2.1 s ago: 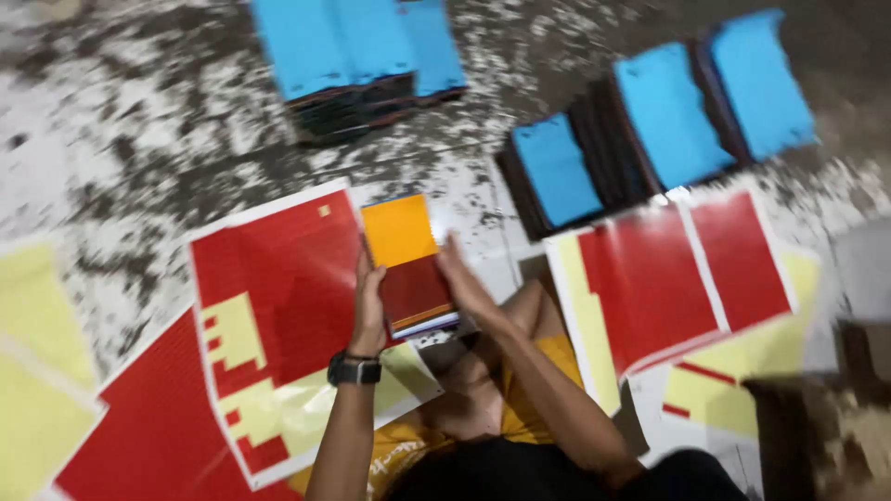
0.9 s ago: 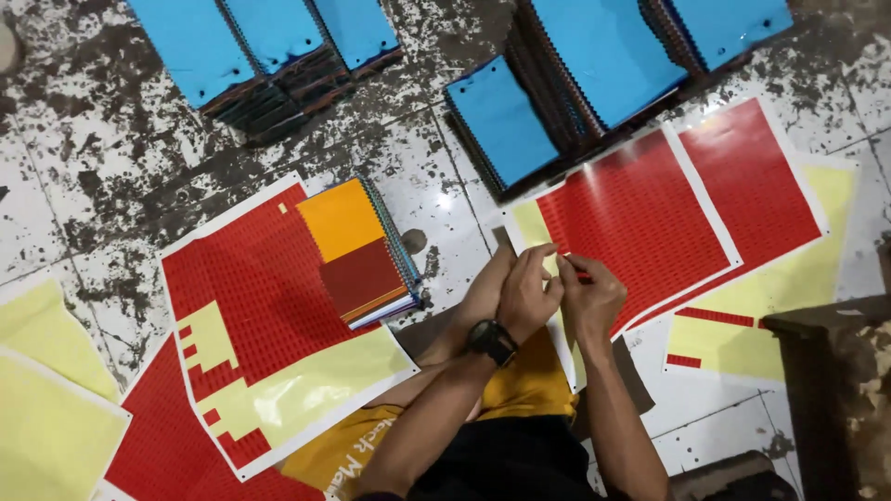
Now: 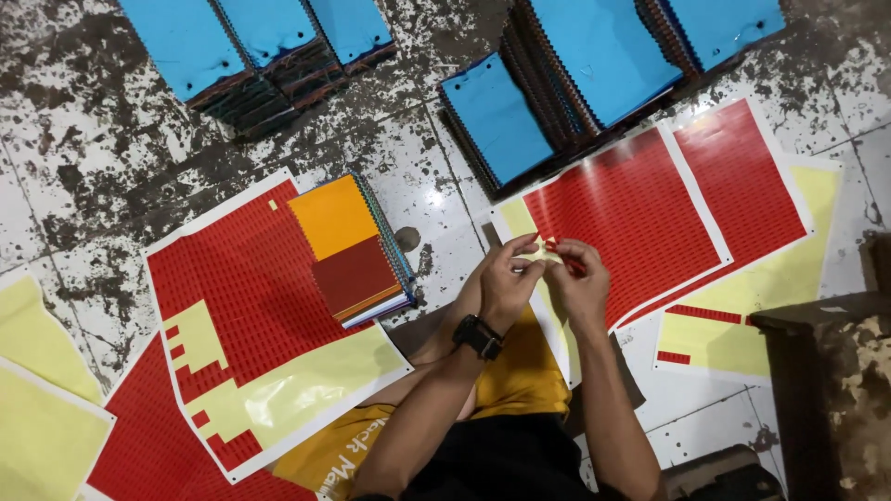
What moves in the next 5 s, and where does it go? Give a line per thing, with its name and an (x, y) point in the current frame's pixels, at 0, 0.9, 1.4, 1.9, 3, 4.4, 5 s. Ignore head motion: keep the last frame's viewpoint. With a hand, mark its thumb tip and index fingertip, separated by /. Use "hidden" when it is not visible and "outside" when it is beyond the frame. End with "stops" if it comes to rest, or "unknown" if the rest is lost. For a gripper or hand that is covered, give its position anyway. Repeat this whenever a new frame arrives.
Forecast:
left hand: (540, 264)/(533, 236) (537, 255)/(507, 212) (532, 259)/(522, 210) (550, 250)/(532, 205) (501, 217)/(483, 195) (382, 221)/(395, 193) (233, 282)/(276, 278)
right hand: (547, 264)/(556, 249) (561, 251)/(554, 246) (546, 243)/(557, 237) (559, 248)/(553, 249) (534, 251)/(544, 246) (429, 284)/(449, 242) (289, 283)/(283, 278)

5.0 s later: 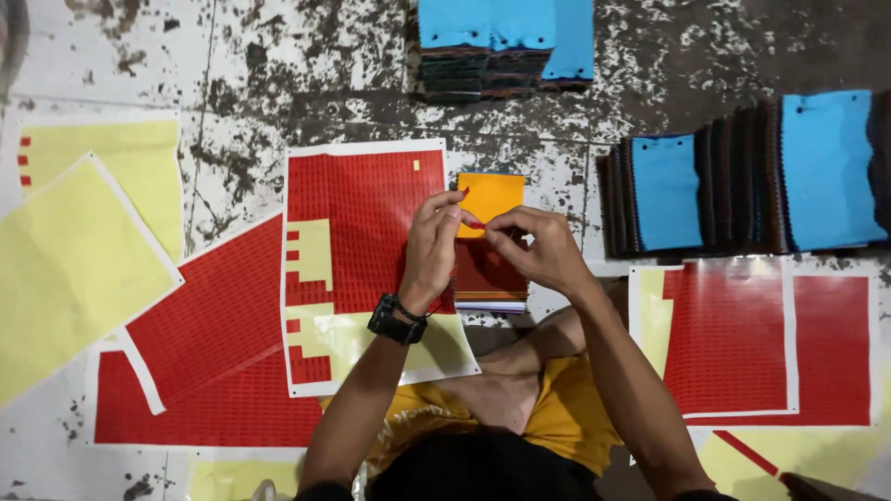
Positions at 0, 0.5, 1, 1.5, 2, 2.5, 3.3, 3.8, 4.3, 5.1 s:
small red sticker: (476, 225) (471, 186) (465, 189) (465, 187) hidden hidden hidden hidden hidden hidden
small red sticker: hidden hidden hidden hidden hidden hidden hidden (439, 187) (455, 196) (474, 185)
left hand: (454, 209)/(478, 224) (445, 209)/(445, 196) (448, 204)/(457, 194) (447, 207)/(459, 177) (439, 202)/(456, 169) (435, 199)/(448, 167) (435, 204)/(453, 177) (416, 200)/(424, 175) (435, 199)/(443, 168) (441, 199)/(455, 187)
right hand: (493, 236)/(489, 228) (484, 192)/(481, 191) (475, 195)/(475, 196) (486, 188)/(483, 184) (475, 201)/(476, 196) (482, 193)/(481, 196) (486, 187)/(488, 185) (485, 188)/(485, 186) (482, 210)/(482, 199) (485, 193)/(486, 193)

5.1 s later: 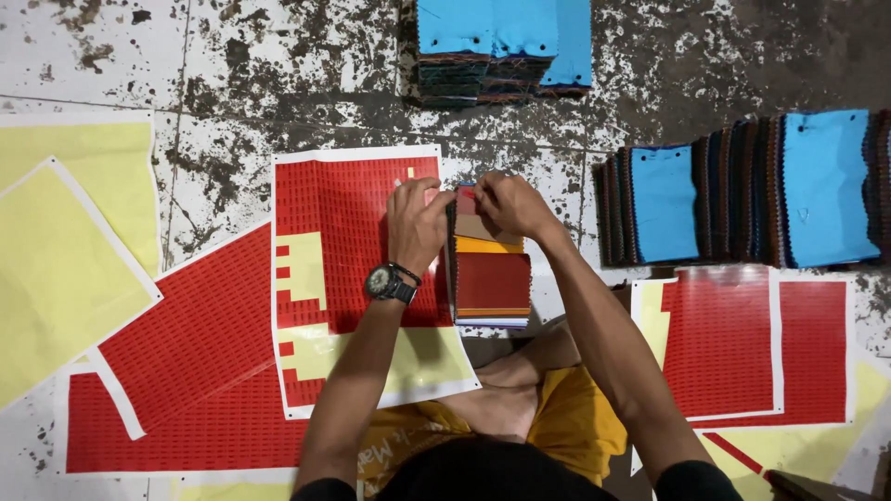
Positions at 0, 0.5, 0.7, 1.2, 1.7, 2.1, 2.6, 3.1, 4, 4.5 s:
left hand: (436, 207)/(451, 194) (446, 202)/(461, 195) (426, 206)/(443, 183) (434, 203)/(441, 170) (433, 208)/(448, 197) (445, 204)/(461, 196) (437, 201)/(449, 187) (462, 178)/(464, 171) (436, 208)/(448, 201) (451, 206)/(466, 196)
right hand: (481, 201)/(481, 201) (482, 201)/(483, 182) (480, 198)/(486, 195) (476, 220)/(471, 216) (475, 203)/(475, 203) (474, 210)/(474, 204) (486, 194)/(491, 197) (475, 231)/(468, 228) (479, 204)/(476, 205) (490, 197)/(487, 180)

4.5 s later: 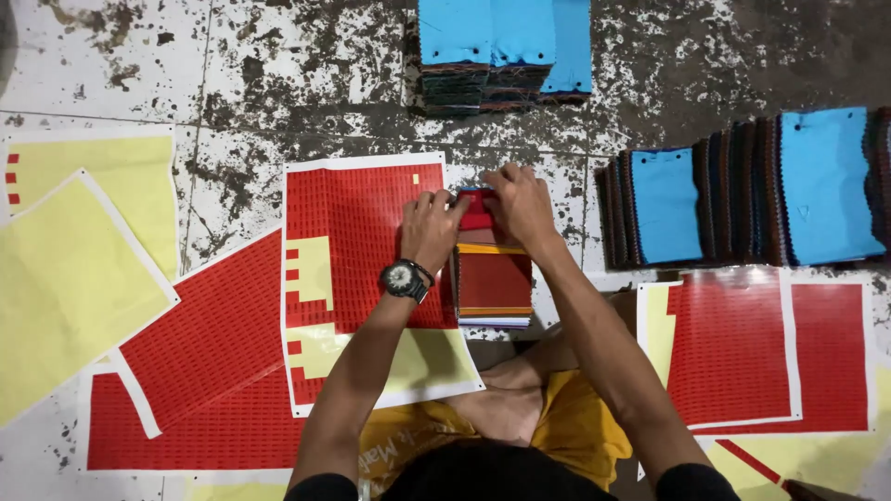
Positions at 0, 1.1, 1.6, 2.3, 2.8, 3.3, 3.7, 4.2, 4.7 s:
small red sticker: hidden (458, 219) (461, 207) (465, 192) hidden hidden hidden hidden hidden
left hand: (451, 209)/(466, 199) (427, 169)/(434, 161) (439, 210)/(452, 198) (436, 203)/(450, 187) (433, 202)/(447, 194) (440, 203)/(457, 201) (440, 199)/(449, 206) (454, 218)/(460, 199) (455, 221)/(461, 195)
right hand: (490, 200)/(487, 182) (470, 224)/(466, 224) (472, 204)/(472, 206) (488, 186)/(489, 191) (487, 191)/(489, 197) (491, 251)/(468, 207) (477, 209)/(474, 190) (496, 253)/(490, 250) (488, 325)/(477, 288)

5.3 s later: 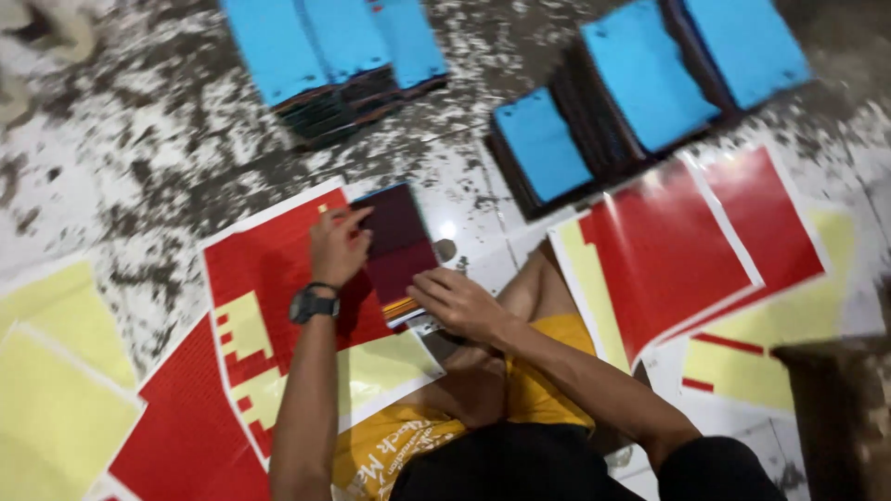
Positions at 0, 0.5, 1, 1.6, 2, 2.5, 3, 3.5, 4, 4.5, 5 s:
red sticker sheet with narrow yellow strip: (651, 253) (651, 253) (685, 247) (685, 247) (686, 247) (683, 250) (687, 248) (688, 253) stops
left hand: (367, 235)/(371, 208) (519, 230)/(531, 219) (592, 261)/(595, 237) (584, 261)/(588, 247) (582, 261)/(583, 247) (587, 250)/(584, 247) (586, 255)/(575, 228) (568, 252)/(551, 224) (577, 246)/(552, 207) (561, 248)/(540, 208) (574, 246)/(547, 207)
right hand: (422, 302)/(409, 286) (603, 247)/(598, 232) (606, 243)/(614, 242) (595, 246)/(607, 245) (596, 245)/(603, 246) (594, 251)/(604, 237) (592, 257)/(594, 248) (584, 240)/(591, 240) (589, 251)/(595, 232) (580, 239)/(581, 239) (583, 248)/(589, 230)

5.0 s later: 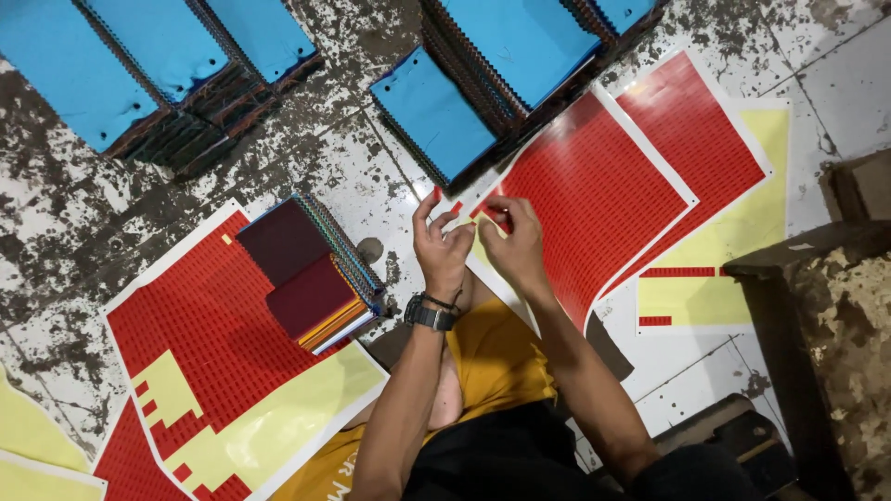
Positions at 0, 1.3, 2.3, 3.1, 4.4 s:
small red sticker: hidden (229, 294) (238, 260) (250, 253) hidden
left hand: (474, 227)/(435, 194) (184, 305)/(225, 293) (242, 284)/(239, 271) (236, 285)/(212, 260) (239, 285)/(223, 260)
right hand: (484, 227)/(486, 205) (245, 286)/(240, 279) (246, 259)/(248, 260) (255, 236)/(268, 239) (250, 267)/(252, 265)

